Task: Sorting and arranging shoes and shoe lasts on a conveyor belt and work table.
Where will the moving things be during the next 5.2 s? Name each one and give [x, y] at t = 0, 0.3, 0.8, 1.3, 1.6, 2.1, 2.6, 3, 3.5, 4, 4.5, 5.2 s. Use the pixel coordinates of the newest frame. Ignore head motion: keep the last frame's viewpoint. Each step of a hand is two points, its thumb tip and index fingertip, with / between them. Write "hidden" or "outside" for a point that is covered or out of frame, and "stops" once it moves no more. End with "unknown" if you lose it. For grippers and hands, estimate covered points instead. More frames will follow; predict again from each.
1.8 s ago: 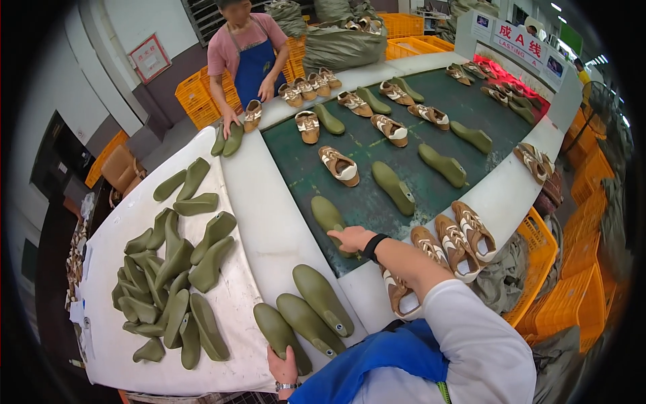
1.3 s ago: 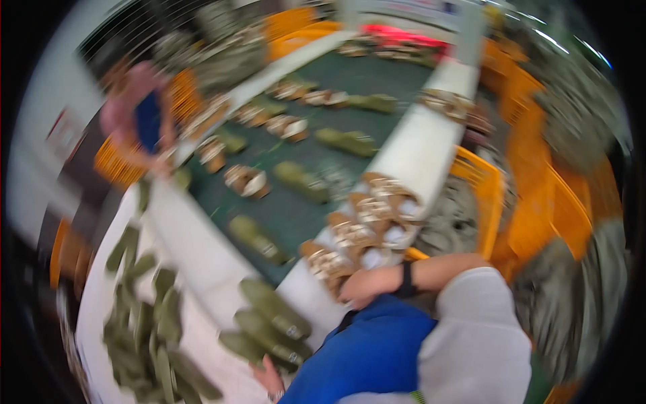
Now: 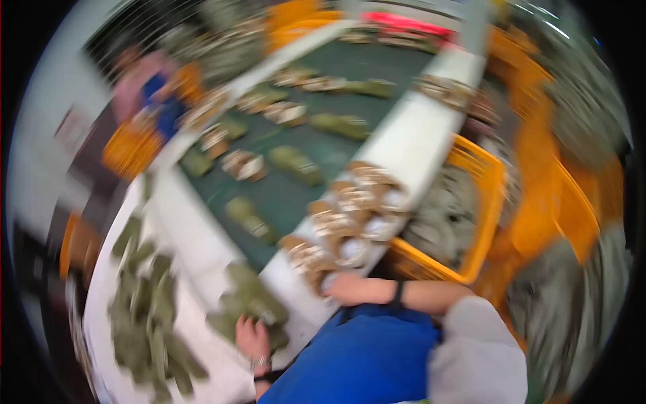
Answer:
green shoe last: [256, 291] [256, 291] [256, 291] [256, 291] [256, 291] [256, 291] [256, 291] [256, 291] [256, 291] [278, 256] [277, 259] [278, 253]
green shoe last: [186, 357] [186, 357] [183, 359] [191, 337] [217, 344] [229, 354] [224, 350] [223, 350] [229, 349] [242, 322] stops
brown and white sneaker: [311, 265] [303, 278] [290, 281] [291, 274] [297, 269] [248, 280] [207, 208] [204, 205] [222, 197] stops
left hand: [259, 324]/[252, 319] [265, 324]/[255, 322] [202, 357]/[185, 365] [209, 349]/[193, 350] [227, 360]/[219, 353] [246, 358]/[225, 359] [247, 357]/[241, 355] [246, 356]/[238, 353] [239, 351]/[229, 348] [243, 320]/[225, 321] [256, 309]/[244, 303] [264, 317]/[254, 310]
right hand: [338, 300]/[329, 298] [342, 299]/[336, 294] [335, 295]/[326, 292] [334, 295]/[323, 292] [334, 297]/[326, 295] [285, 277]/[276, 276] [221, 214]/[218, 214] [235, 227]/[226, 226] [253, 328]/[246, 308] [259, 297]/[266, 279] [256, 297]/[264, 281] [262, 298]/[267, 281]

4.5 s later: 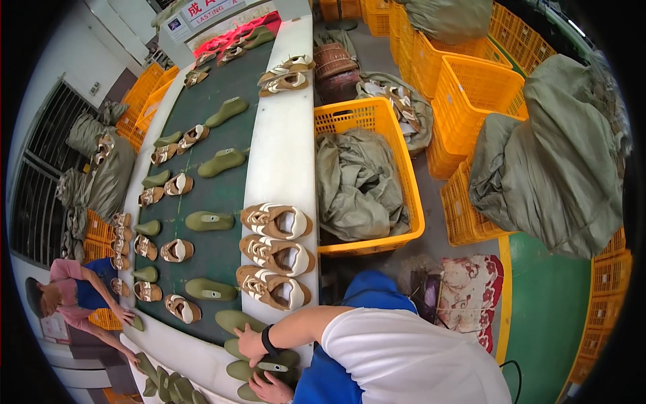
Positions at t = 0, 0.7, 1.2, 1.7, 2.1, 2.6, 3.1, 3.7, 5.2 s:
green shoe last: outside outside outside outside outside outside outside [215, 400] [206, 377]
left hand: [264, 373]/[252, 374] [273, 376]/[261, 376] [269, 367]/[260, 366] [268, 364]/[258, 365] [271, 360]/[259, 362] [276, 363]/[262, 365] [235, 386]/[218, 390] [225, 399]/[220, 403] [238, 392]/[233, 383]
right hand: [255, 366]/[253, 349] [258, 364]/[254, 347] [260, 335]/[254, 332] [262, 328]/[252, 327] [261, 326]/[251, 325] [261, 331]/[254, 329] [259, 330]/[253, 328] [264, 332]/[258, 331] [265, 339]/[248, 331]

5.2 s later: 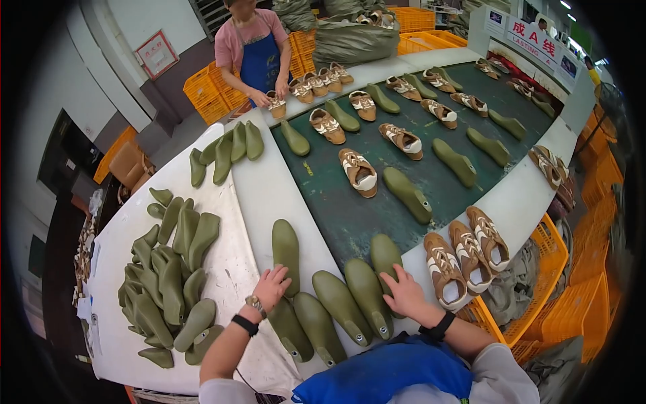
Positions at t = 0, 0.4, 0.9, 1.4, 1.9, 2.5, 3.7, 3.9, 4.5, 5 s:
green shoe last: [389, 271] [385, 259] [340, 216] [384, 218] stops
brown and white sneaker: [445, 270] [445, 270] [445, 270] [445, 270] [438, 274] [355, 310] [352, 298] [353, 300] [354, 314] [383, 272]
left hand: [284, 292]/[292, 282] [329, 342]/[315, 327] [325, 344]/[311, 331] [323, 332]/[309, 315] [378, 323]/[377, 306] [351, 315]/[361, 303] [341, 311]/[346, 301] [331, 311]/[346, 302] [330, 310]/[347, 297] [336, 328]/[320, 314]
right hand: [388, 296]/[386, 277] [391, 247]/[389, 231] [357, 240]/[350, 217] [413, 298]/[414, 291] [429, 305]/[427, 301] [390, 354]/[379, 345] [373, 365]/[369, 340] [372, 366]/[363, 341] [373, 358]/[363, 341] [395, 291]/[389, 272]

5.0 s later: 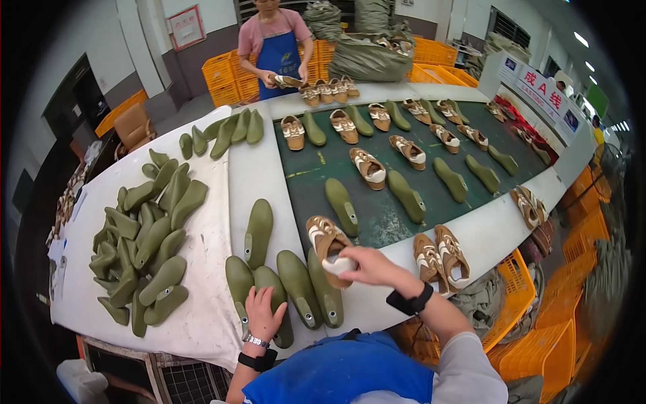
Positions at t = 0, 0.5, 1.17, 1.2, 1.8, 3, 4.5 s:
green shoe last: [326, 291] [326, 291] [326, 280] [325, 279] [328, 284] [340, 282] [358, 277]
green shoe last: [258, 231] [258, 231] [258, 231] [258, 231] [208, 257] [232, 291] [251, 294]
brown and white sneaker: [331, 248] [305, 183] stops
left hand: [285, 306]/[273, 289] [277, 313]/[269, 303] [260, 263]/[247, 242] [261, 258]/[248, 237] [203, 271]/[201, 276] [272, 304]/[261, 311] [176, 305]/[160, 293]
right hand: [343, 277]/[341, 259] [322, 212]/[314, 192] [313, 300]/[308, 286] [313, 299]/[309, 286] [324, 297]/[320, 289] [338, 293]/[332, 281] [355, 288]/[353, 280]

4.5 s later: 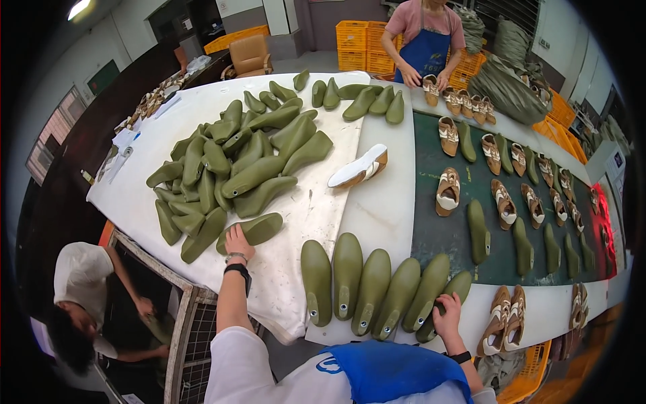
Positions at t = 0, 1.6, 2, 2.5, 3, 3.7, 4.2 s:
green shoe last: [447, 302] [446, 301] [446, 303] [459, 294] stops
green shoe last: [251, 232] [414, 133] [414, 133] [414, 133] hidden hidden hidden
brown and white sneaker: [358, 168] [364, 155] [414, 222] [455, 285] [448, 294] [471, 280] [465, 282]
left hand: [249, 244]/[238, 225] [358, 181]/[353, 166] [402, 220]/[402, 212] [409, 256]/[428, 245] [399, 233]/[417, 233] [428, 291]/[428, 253] [423, 275]/[422, 268]
right hand: [437, 310]/[439, 302] [425, 314]/[428, 308] [429, 307]/[444, 287] [465, 298]/[467, 279] [442, 343]/[461, 310] [430, 329]/[447, 316] [429, 334]/[444, 321]

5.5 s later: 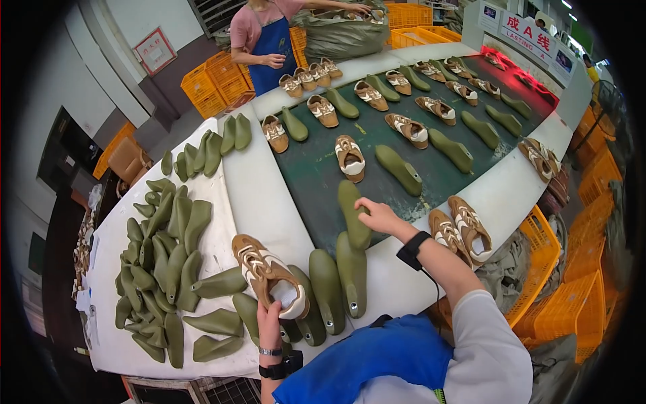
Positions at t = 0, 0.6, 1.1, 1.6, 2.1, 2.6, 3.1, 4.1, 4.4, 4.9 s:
green shoe last: [353, 213] [338, 211] [361, 211] stops
green shoe last: [351, 273] [351, 273] [352, 258] [356, 260] [362, 280] [362, 280] [362, 280] [362, 280] [362, 280] hidden
green shoe last: [248, 316] [248, 316] [248, 316] [248, 316] [248, 316] [248, 316] [252, 335] hidden hidden hidden
brown and white sneaker: [270, 275] [283, 248] [304, 224] [311, 173] stops
brown and white sneaker: [447, 237] [447, 237] [447, 237] [447, 237] [447, 237] [413, 261] [387, 283] [398, 267] [408, 291] hidden
brown and white sneaker: [469, 228] [469, 228] [469, 228] [469, 228] [469, 228] [443, 244] [418, 268] [431, 260] [447, 264] [447, 264]
brown and white sneaker: hidden hidden hidden hidden hidden hidden [234, 223] [260, 208] [328, 272] [409, 282]
left hand: [276, 302]/[273, 291] [285, 278]/[283, 269] [302, 233]/[304, 235] [304, 223]/[300, 216] [313, 322]/[301, 299] [345, 315]/[326, 296] [283, 333]/[261, 325] [257, 233]/[250, 228] [283, 259]/[294, 251] [366, 295]/[358, 266]
right hand: [363, 216]/[360, 208] [346, 237]/[341, 229] [363, 297]/[353, 279] [366, 297]/[354, 280] [400, 276]/[397, 255] [433, 274]/[432, 253] [376, 292]/[367, 276] [385, 307]/[380, 294] [392, 277]/[391, 257] [408, 281]/[410, 270]

